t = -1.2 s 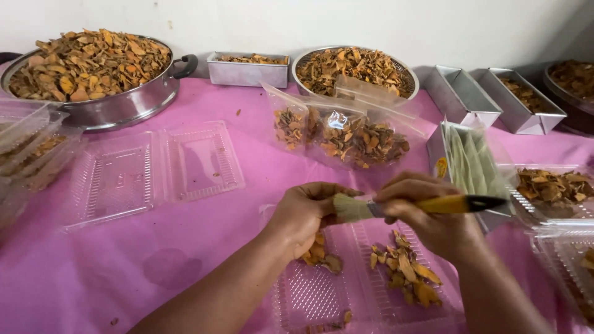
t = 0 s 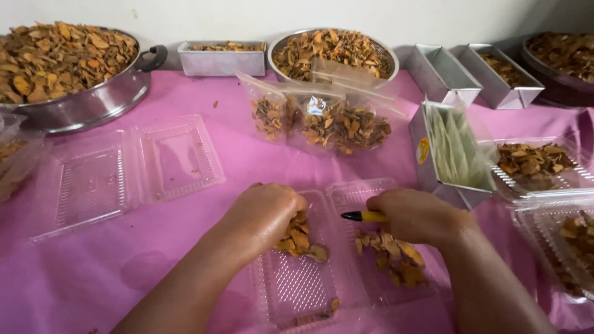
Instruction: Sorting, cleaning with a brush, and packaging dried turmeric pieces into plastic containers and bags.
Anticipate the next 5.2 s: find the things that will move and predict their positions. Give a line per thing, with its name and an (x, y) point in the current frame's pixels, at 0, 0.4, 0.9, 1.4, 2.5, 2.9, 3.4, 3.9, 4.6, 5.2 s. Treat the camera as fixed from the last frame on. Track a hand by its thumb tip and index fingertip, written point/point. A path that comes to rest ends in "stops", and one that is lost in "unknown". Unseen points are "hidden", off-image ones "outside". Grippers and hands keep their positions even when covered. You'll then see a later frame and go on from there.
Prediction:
yellow-handled brush with black tip: (382, 216) (392, 190) (400, 182) (422, 192) (388, 201) (404, 188) (429, 176) (432, 155) (428, 160) (379, 202)
small dried turmeric piece: hidden hidden (348, 200) (330, 191) hidden hidden hidden hidden hidden hidden
flat tan dried turmeric slice: (391, 247) (391, 247) (391, 247) (391, 247) (366, 223) (357, 215) (353, 207) (342, 194) (323, 203) hidden
left hand: (285, 218)/(297, 218) (334, 218)/(338, 211) (347, 210)/(346, 206) (331, 200)/(333, 198) (309, 215)/(300, 218) (355, 225)/(354, 220) (344, 214)/(348, 211) (334, 202)/(339, 196) (305, 201)/(313, 207) (309, 213)/(318, 205)
right hand: (384, 225)/(375, 217) (363, 209)/(362, 200) (369, 194)/(366, 185) (413, 197)/(400, 193) (385, 225)/(384, 213) (370, 210)/(373, 205) (415, 164)/(392, 179) (431, 146)/(412, 151) (413, 171)/(400, 178) (370, 221)/(367, 213)

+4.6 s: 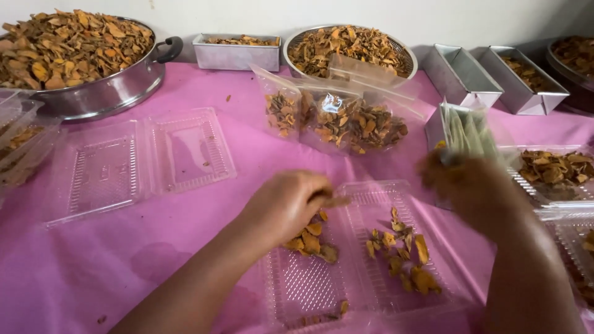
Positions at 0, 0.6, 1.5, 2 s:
yellow-handled brush with black tip: (449, 161) (394, 203) (423, 185) (397, 202)
left hand: (319, 198)/(327, 204) (323, 210)/(332, 202) (366, 200)/(361, 198) (360, 202)/(361, 193)
right hand: (433, 173)/(418, 179) (384, 222)/(381, 213) (382, 193)/(381, 183) (367, 215)/(363, 203)

